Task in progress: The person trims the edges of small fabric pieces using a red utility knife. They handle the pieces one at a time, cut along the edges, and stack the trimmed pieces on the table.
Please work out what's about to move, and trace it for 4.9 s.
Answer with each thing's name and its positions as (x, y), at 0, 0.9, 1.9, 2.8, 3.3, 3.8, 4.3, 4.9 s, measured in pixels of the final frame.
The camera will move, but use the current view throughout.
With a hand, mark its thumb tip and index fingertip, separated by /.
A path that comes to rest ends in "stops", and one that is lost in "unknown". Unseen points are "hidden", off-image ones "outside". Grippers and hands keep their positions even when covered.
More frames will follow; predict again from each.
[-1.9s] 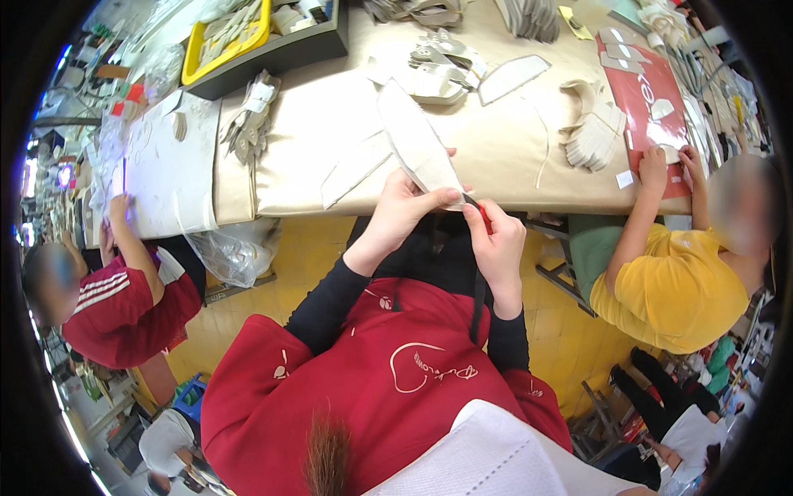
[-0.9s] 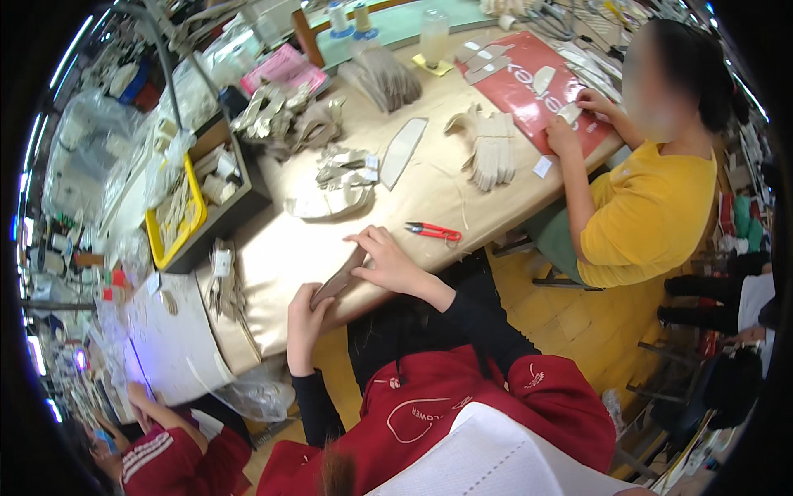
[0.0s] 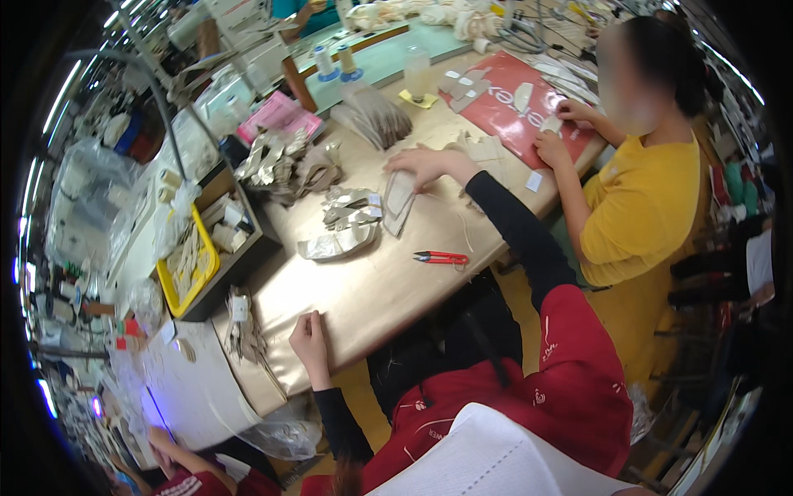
left hand: (314, 312)/(316, 319) (319, 312)/(320, 317) (324, 306)/(326, 311) stops
right hand: (416, 186)/(391, 168) (455, 127)/(454, 126) unknown

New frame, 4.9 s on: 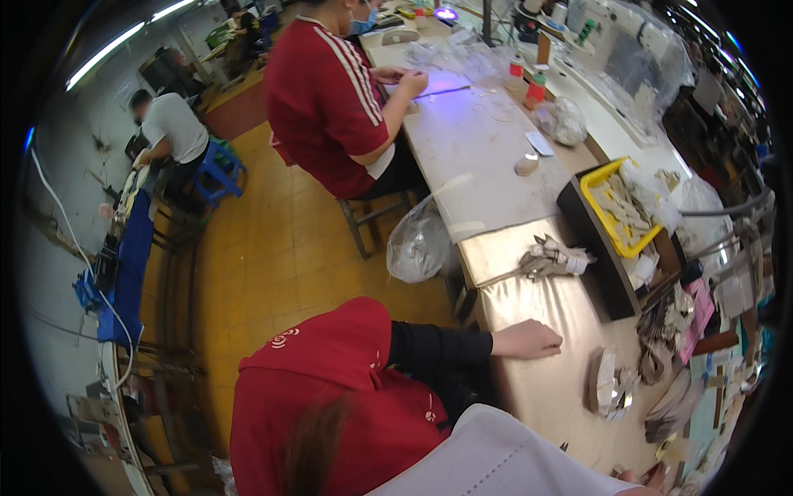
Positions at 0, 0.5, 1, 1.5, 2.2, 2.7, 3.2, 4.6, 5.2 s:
red thread snips: (555, 461) (555, 461) (555, 461) (549, 454) (566, 402) (560, 401) (560, 400) hidden (560, 407)
bundle of curved beige strips: (602, 382) (602, 382) (602, 382) (602, 382) (602, 382) (602, 382) (581, 380) (572, 413) (622, 435)
left hand: (558, 351)/(547, 346) (551, 349)/(546, 344) (548, 348)/(542, 344) (546, 347)/(540, 344) (434, 337)/(425, 335) (569, 384)/(590, 383) (568, 375)/(589, 363) (571, 406)/(574, 409) (549, 364)/(552, 364)

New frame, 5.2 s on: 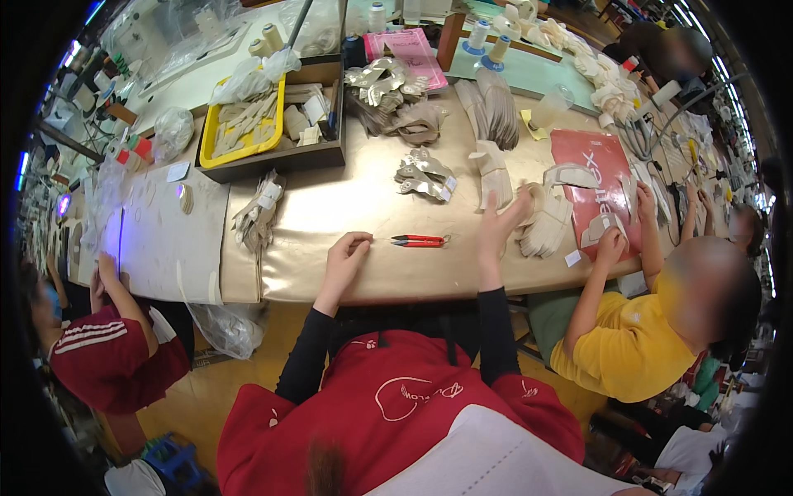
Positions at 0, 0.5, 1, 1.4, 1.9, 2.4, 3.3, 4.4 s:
red thread snips: (419, 241) (479, 225) (493, 244) (487, 243) (486, 242) (461, 262) (460, 298) (475, 311)
bundle of small metallic fabric pieces: (425, 176) (425, 177) (414, 242) (408, 278) (354, 224) (369, 233) (413, 273) (430, 296)
left hand: (366, 243)/(370, 237) (427, 208)/(428, 194) (387, 260)/(393, 252) (391, 296)/(397, 281) (349, 222)/(353, 215) (374, 243)/(376, 231) (423, 285)/(424, 269) (436, 315)/(433, 310)
right hand: (495, 193)/(525, 184) (468, 228)/(473, 222) (485, 227)/(473, 226) (480, 226)/(467, 226) (478, 225)/(465, 226) (445, 245)/(438, 244) (434, 289)/(434, 281) (448, 296)/(448, 290)

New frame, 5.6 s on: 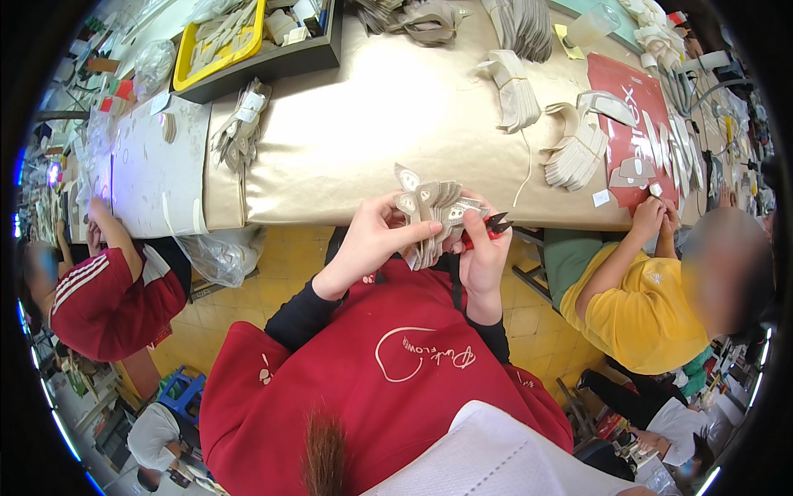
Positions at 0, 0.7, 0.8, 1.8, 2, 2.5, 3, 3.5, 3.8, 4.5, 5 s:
red thread snips: (492, 228) (495, 230) (495, 230) (495, 225) (495, 225) (493, 225) (490, 225) (496, 223) (491, 225) (487, 223) (520, 247)
bundle of small metallic fabric pieces: (432, 218) (435, 226) (435, 226) (438, 222) (438, 222) (438, 222) (440, 223) (439, 224) (433, 233) (432, 234) (453, 217)
left hand: (436, 227)/(435, 212) (432, 237)/(433, 231) (432, 235)/(433, 230) (426, 231)/(438, 219) (431, 233)/(439, 223) (430, 228)/(439, 224) (441, 238)/(440, 225) (440, 236)/(438, 215) (434, 221)/(438, 206) (433, 220)/(436, 207) (377, 171)/(395, 191)
right hand: (467, 206)/(455, 191) (468, 208)/(460, 198) (468, 208)/(460, 199) (464, 203)/(462, 191) (465, 202)/(463, 191) (461, 204)/(462, 191) (455, 206)/(462, 188) (473, 203)/(461, 193) (460, 204)/(458, 192) (456, 204)/(454, 191) (479, 221)/(491, 212)

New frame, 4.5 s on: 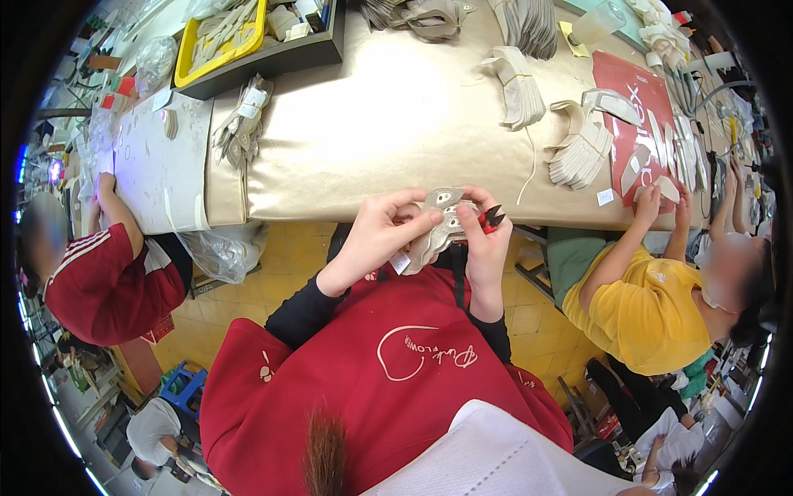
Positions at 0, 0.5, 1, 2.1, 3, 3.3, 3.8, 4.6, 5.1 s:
red thread snips: (489, 221) (523, 245) (508, 270) (499, 251) (485, 238) (492, 233) (493, 226) (465, 232) (467, 231)
bundle of small metallic fabric pieces: (434, 231) (455, 214) (451, 224) (429, 200) (428, 207) (427, 201) (422, 199) (415, 199) (416, 200)
left hand: (435, 217)/(439, 204) (378, 167)/(397, 188) (438, 208)/(459, 207) (434, 205)/(445, 197) (426, 215)/(435, 208) (425, 205)/(434, 197) (428, 204)/(430, 190) (423, 205)/(427, 186) (421, 206)/(426, 188)
right hand: (459, 201)/(456, 188) (482, 218)/(494, 209) (454, 269)/(465, 254) (470, 223)/(477, 212) (449, 223)/(459, 211) (453, 210)/(463, 195) (461, 208)/(471, 182) (447, 219)/(452, 190) (450, 218)/(453, 193)

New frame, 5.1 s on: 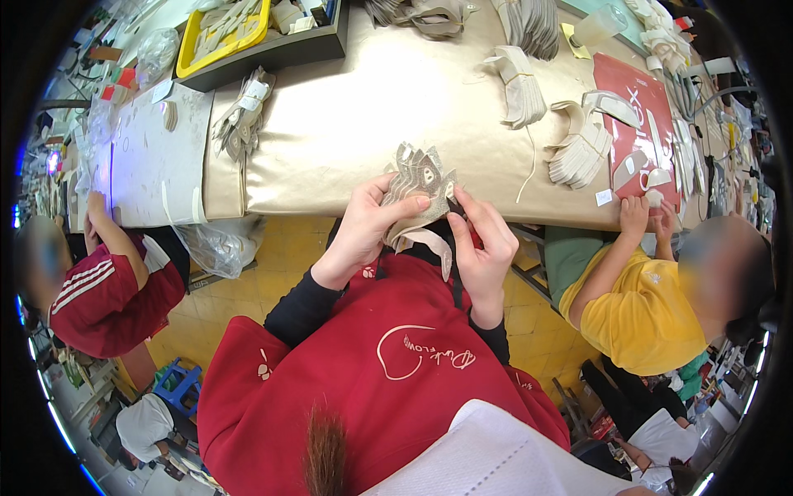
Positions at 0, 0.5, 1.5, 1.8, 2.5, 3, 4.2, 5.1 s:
red thread snips: (468, 227) (461, 225) (479, 222) (465, 213) (462, 218) (449, 212) hidden hidden

